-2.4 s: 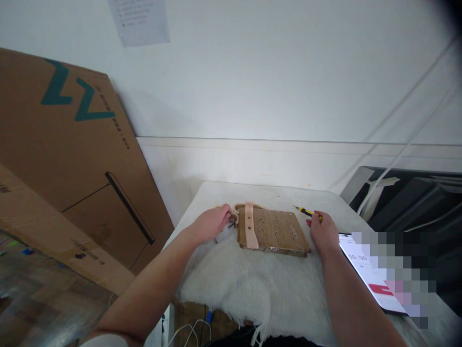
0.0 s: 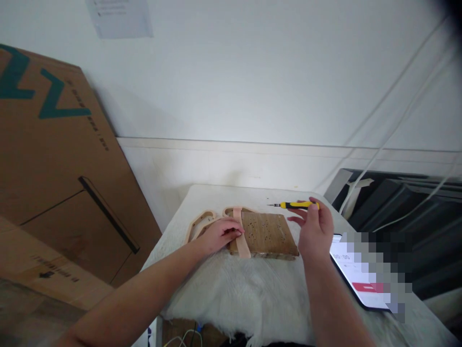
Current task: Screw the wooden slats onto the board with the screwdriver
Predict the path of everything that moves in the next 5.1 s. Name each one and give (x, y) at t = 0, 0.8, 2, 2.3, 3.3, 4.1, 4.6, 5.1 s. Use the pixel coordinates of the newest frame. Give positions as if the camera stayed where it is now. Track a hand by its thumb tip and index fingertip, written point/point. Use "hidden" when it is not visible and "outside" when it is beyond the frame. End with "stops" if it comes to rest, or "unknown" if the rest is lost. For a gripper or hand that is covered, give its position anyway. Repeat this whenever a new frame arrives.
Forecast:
yellow and black screwdriver: (295, 205) (257, 210) (254, 211) (255, 211) (249, 209) stops
right hand: (314, 204)/(310, 197) (262, 205)/(257, 203) (249, 211)/(245, 207) (249, 211)/(246, 208) (246, 214)/(241, 208) (248, 215)/(245, 210) stops

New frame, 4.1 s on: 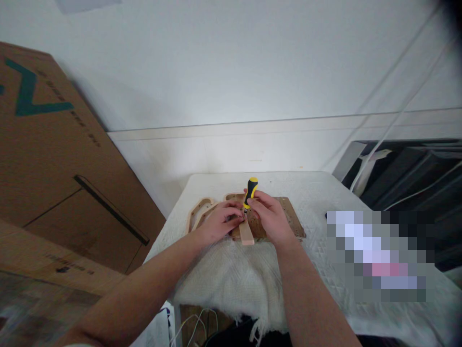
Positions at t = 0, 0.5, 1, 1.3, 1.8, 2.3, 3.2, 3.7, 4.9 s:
right hand: (247, 200)/(243, 196) (250, 200)/(245, 197) (250, 198)/(245, 196) (246, 200)/(247, 199) (247, 198)/(249, 197) (250, 198)/(246, 198) (247, 199)/(249, 199) (247, 199)/(253, 199) (248, 197)/(253, 197)

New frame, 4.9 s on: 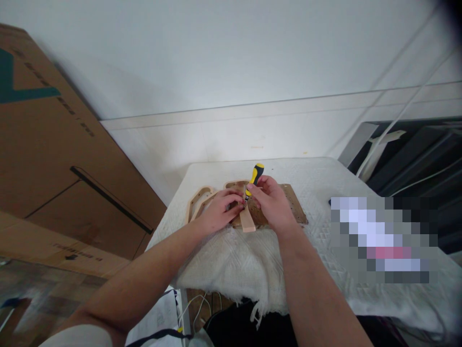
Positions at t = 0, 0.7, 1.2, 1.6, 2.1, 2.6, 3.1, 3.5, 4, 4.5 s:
left hand: (243, 206)/(245, 205) (243, 206)/(245, 204) (234, 216)/(244, 204) (236, 215)/(245, 203) (236, 211)/(245, 204) stops

